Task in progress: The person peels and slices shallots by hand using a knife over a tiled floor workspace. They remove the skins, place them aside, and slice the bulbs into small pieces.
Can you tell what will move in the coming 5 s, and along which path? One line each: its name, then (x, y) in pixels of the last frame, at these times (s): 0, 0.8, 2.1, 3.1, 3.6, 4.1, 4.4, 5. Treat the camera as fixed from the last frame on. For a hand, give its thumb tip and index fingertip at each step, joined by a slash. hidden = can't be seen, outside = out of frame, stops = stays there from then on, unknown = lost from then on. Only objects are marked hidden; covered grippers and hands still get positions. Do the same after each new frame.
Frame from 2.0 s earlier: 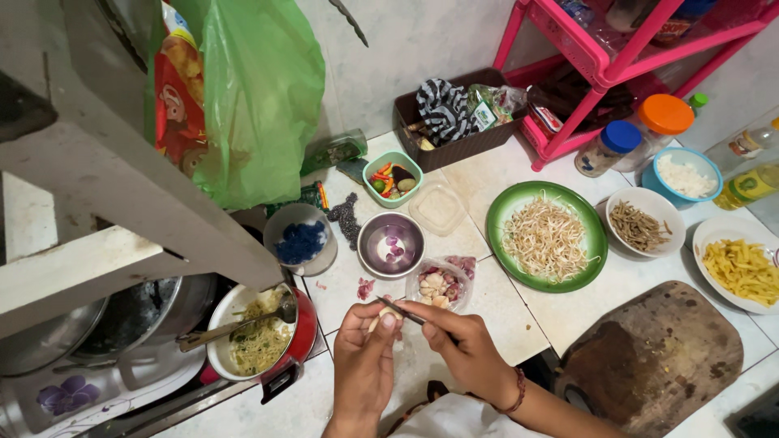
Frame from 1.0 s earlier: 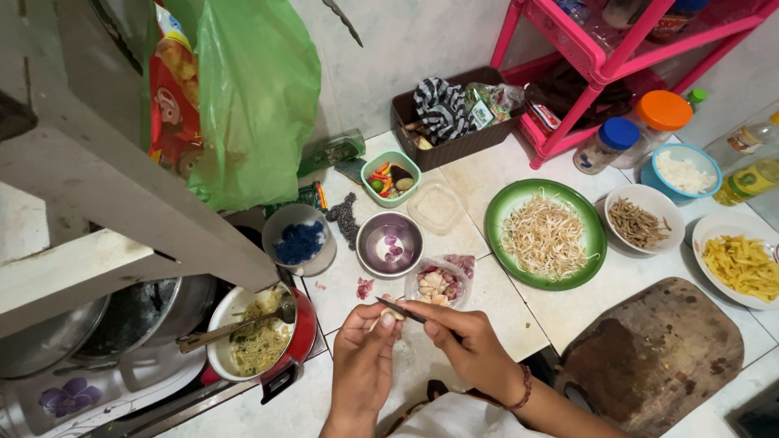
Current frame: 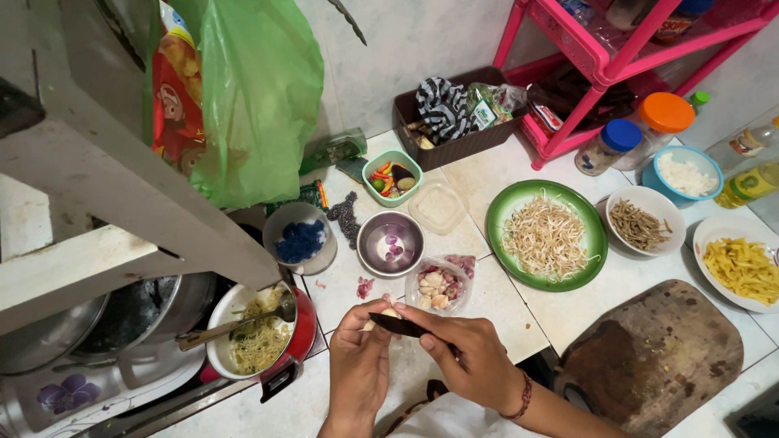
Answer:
small dark knife: (407, 327) (428, 291) (437, 288) (406, 303) (383, 314) (410, 318) (411, 302) (399, 287)
garlic clove: (387, 316) (391, 317) (360, 294) hidden hidden hidden hidden hidden
garlic clove: hidden hidden hidden (380, 305) (370, 316) (397, 324) (411, 319) (394, 304)
left hand: (384, 322)/(384, 308) (391, 325)/(394, 303) (376, 273)/(372, 274) (386, 313)/(379, 299) (372, 330)/(362, 318) (401, 335)/(396, 337) (413, 330)/(413, 330) (396, 310)/(385, 297)
right hand: (422, 337)/(403, 306) (435, 300)/(418, 279) (434, 303)/(431, 265) (420, 314)/(398, 291) (399, 329)/(378, 301) (426, 331)/(404, 313) (430, 314)/(415, 312) (420, 294)/(408, 307)

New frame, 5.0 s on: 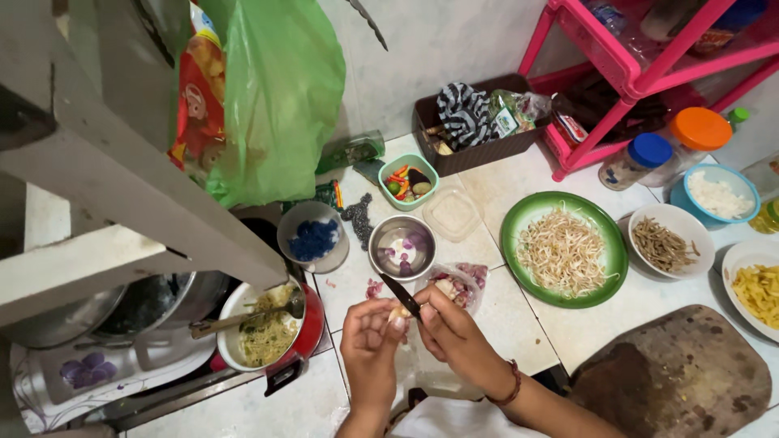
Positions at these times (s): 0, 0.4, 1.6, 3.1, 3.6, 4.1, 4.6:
small dark knife: (405, 298) (418, 298) (439, 294) (396, 294) (403, 316) (410, 331) (414, 319)
garlic clove: (399, 314) (415, 316) (404, 324) (372, 312) (383, 321) (397, 330) (399, 323)
left hand: (401, 320)/(391, 306) (416, 326)/(413, 313) (402, 334)/(402, 323) (375, 323)/(370, 304) (385, 329)/(378, 313) (402, 336)/(390, 324) (403, 334)/(393, 317)
right hand: (426, 307)/(414, 319) (437, 311)/(425, 319) (452, 301)/(439, 297) (407, 303)/(396, 298) (420, 332)/(399, 308) (425, 344)/(407, 318) (433, 333)/(409, 310)

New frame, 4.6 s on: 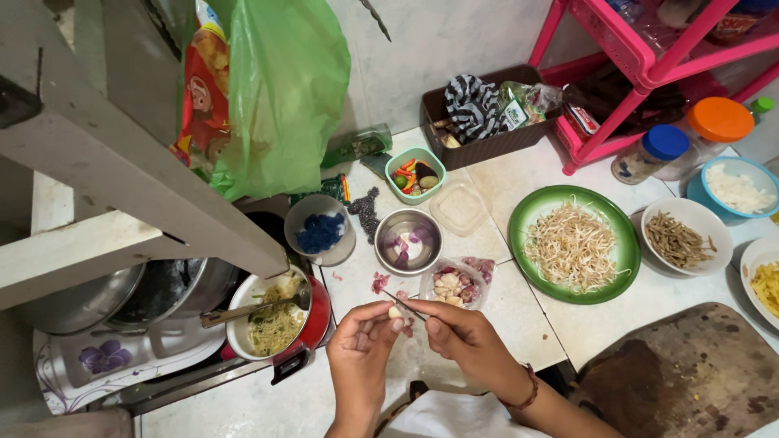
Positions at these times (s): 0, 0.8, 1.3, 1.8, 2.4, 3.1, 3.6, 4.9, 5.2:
small dark knife: (410, 309) (407, 311) (431, 288) (411, 293) (402, 318) (411, 305) (405, 318) (411, 304) (427, 292)
left hand: (399, 324)/(390, 307) (392, 315)/(391, 305) (390, 318)/(398, 306) (375, 311)/(378, 300) (383, 313)/(385, 309) (384, 314)/(387, 306) (385, 315)/(382, 305) (390, 311)/(391, 300) (392, 316)/(388, 295)
right hand: (428, 323)/(406, 300) (424, 328)/(405, 300) (436, 299)/(424, 274) (403, 310)/(406, 301) (418, 330)/(401, 304) (428, 316)/(409, 297) (418, 330)/(404, 301) (428, 317)/(408, 297) (434, 305)/(417, 282)

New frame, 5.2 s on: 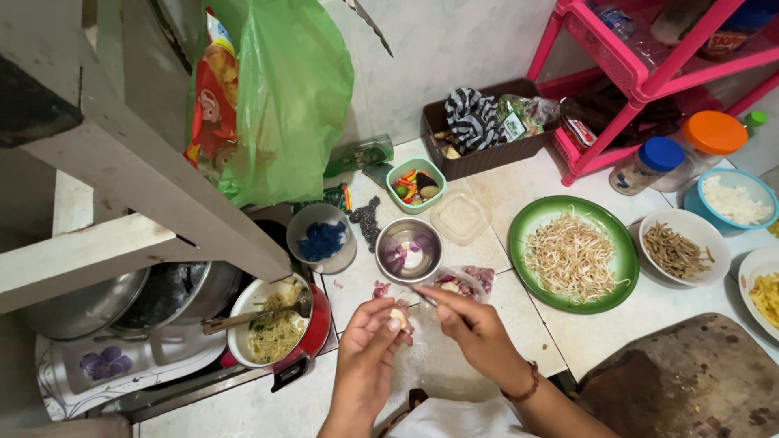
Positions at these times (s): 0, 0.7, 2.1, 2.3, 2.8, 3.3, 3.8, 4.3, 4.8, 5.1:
small dark knife: (428, 299) (414, 315) (428, 299) (414, 300) (399, 310) (462, 279) (474, 297) (464, 301) (481, 285) (501, 271)
garlic clove: (398, 318) (392, 315) (395, 319) (375, 314) (356, 317) (402, 270) (417, 259) stops
left hand: (394, 323)/(391, 302) (387, 318)/(387, 304) (388, 324)/(390, 294) (370, 319)/(368, 299) (356, 325)/(351, 306) (405, 278)/(403, 255) (438, 307)/(441, 298) (452, 316)/(452, 302) (455, 313)/(451, 302) (460, 318)/(454, 290)
right hand: (436, 312)/(419, 290) (428, 329)/(412, 303) (440, 314)/(425, 291) (425, 312)/(412, 293) (410, 312)/(413, 305) (458, 294)/(456, 286) (467, 306)/(467, 297) (460, 316)/(463, 302) (468, 307)/(472, 302) (479, 288)/(483, 283)

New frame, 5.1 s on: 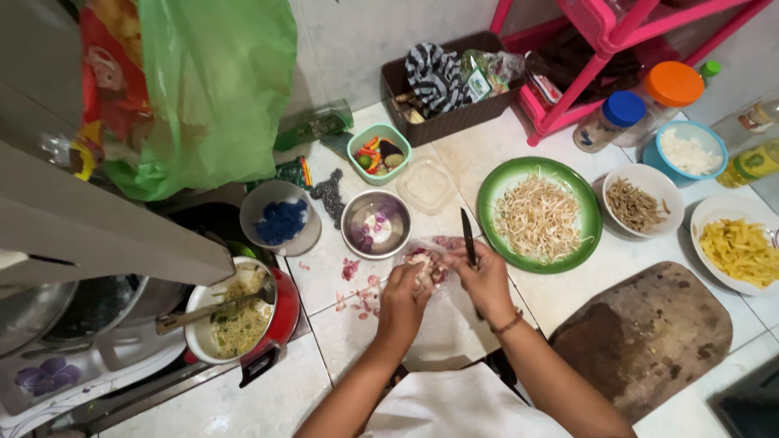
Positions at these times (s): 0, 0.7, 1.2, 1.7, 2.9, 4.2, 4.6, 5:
small dark knife: (469, 241) (383, 288) (387, 283) (381, 273) (372, 290) (370, 288) (377, 285) (362, 303)
garlic clove: (422, 273) (373, 295) (378, 292) (388, 300) (385, 304) (375, 301) (353, 295) (357, 301)
left hand: (429, 291)/(421, 264) (371, 298)/(370, 285) (384, 305)/(375, 288) (391, 310)/(380, 296) (378, 313)/(379, 299) (377, 310)/(370, 303) (358, 303)/(352, 284) (358, 308)/(344, 296)
right hand: (447, 259)/(451, 254) (402, 297)/(383, 270) (402, 292)/(386, 282) (402, 283)/(390, 294) (390, 299)/(388, 302) (386, 294)/(377, 292) (390, 289)/(377, 282) (379, 315)/(358, 292)

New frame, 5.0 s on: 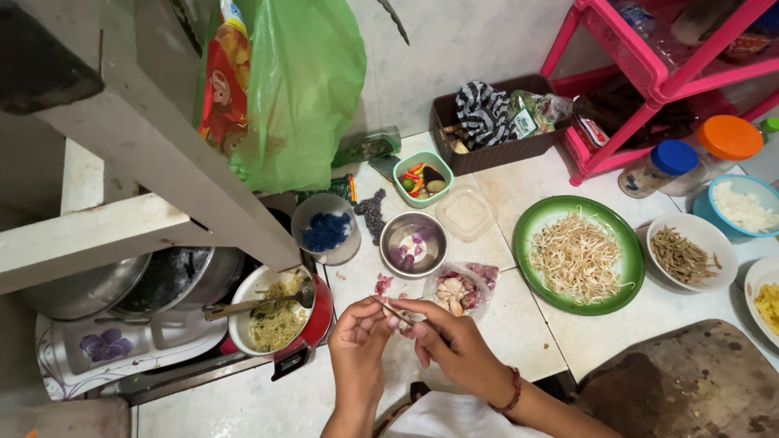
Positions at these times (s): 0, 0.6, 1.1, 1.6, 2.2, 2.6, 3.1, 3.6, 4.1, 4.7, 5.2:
small dark knife: (399, 314) (405, 305) (413, 309) (404, 318) (414, 303) (406, 316) (427, 292) (404, 319) (405, 317) (421, 292) (424, 303)
garlic clove: (392, 313) (396, 312) (386, 307) (384, 306) (391, 308) (389, 309) (397, 316) (387, 311) (385, 311) (398, 322) (374, 309)
left hand: (392, 320)/(380, 307) (397, 321)/(390, 308) (383, 313)/(380, 296) (384, 315)/(378, 302) (387, 314)/(386, 301) (388, 314)/(384, 307) (392, 321)/(390, 295) (386, 315)/(381, 307) (388, 316)/(383, 310) (397, 327)/(390, 295) (375, 317)/(381, 291)
right hand: (415, 327)/(396, 303) (423, 319)/(403, 303) (427, 322)/(409, 303) (419, 332)/(404, 306) (432, 317)/(412, 303) (422, 327)/(409, 302) (437, 301)/(420, 285) (417, 332)/(403, 305) (423, 328)/(408, 306) (435, 304)/(419, 289) (413, 311)/(418, 308)

